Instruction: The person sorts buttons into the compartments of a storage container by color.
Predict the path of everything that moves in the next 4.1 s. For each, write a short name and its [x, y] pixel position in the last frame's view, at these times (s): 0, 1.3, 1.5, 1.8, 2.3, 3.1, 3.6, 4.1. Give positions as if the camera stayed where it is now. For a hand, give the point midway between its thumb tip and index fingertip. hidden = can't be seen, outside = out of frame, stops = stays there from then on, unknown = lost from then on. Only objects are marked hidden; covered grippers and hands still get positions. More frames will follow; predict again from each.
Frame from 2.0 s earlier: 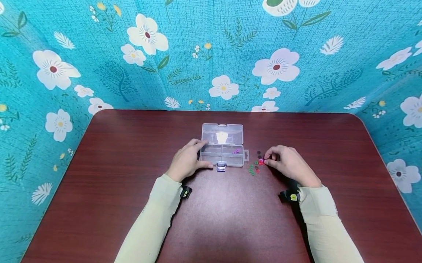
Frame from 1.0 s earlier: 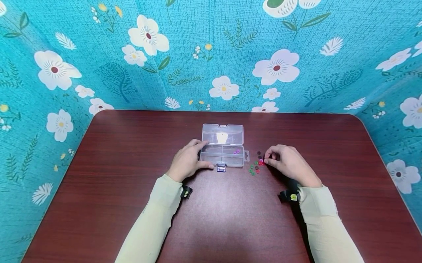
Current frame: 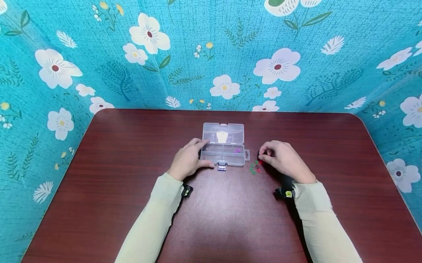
purple button: [259, 156] [245, 151] [242, 151] [240, 150] [235, 149] [230, 149] stops
right hand: [264, 157] [250, 153] [248, 152] [245, 152] [240, 151] [235, 151] stops

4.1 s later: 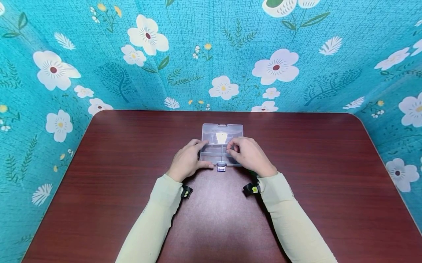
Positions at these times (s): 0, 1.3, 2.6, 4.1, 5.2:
right hand: [232, 151] [240, 150] [256, 149] [265, 156] [266, 158]

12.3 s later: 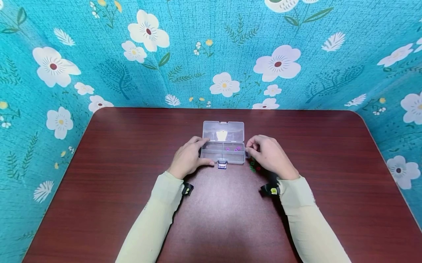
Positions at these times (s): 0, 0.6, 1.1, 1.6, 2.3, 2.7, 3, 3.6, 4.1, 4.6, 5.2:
purple button: [246, 148] [241, 147] [238, 147] [236, 147] [233, 147] stops
right hand: [252, 150] [247, 149] [243, 148] [241, 148] [238, 148] [237, 148] [237, 148] [237, 148] [240, 147] [244, 146] [249, 146]

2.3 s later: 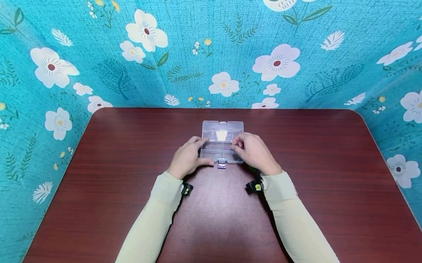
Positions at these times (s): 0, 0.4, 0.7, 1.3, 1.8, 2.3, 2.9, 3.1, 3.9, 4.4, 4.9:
right hand: [237, 147] [237, 147] [236, 148] [236, 147] [239, 146] [243, 145] [249, 146] [253, 145] [263, 145] [267, 148] [269, 152]

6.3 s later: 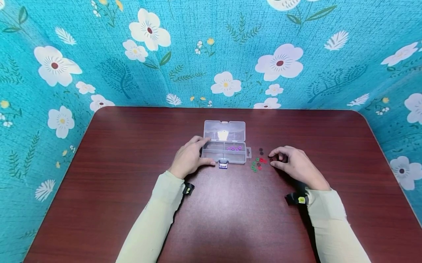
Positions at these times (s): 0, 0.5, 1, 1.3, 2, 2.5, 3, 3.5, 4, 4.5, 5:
black button: [270, 159] [270, 159] [270, 159] [271, 160] [271, 159] [270, 159] [268, 158] [265, 156] [261, 155] [256, 154] [251, 154]
right hand: [275, 161] [276, 160] [276, 161] [278, 162] [277, 162] [275, 160] [274, 160] [271, 158] [266, 156] [262, 155] [256, 155]

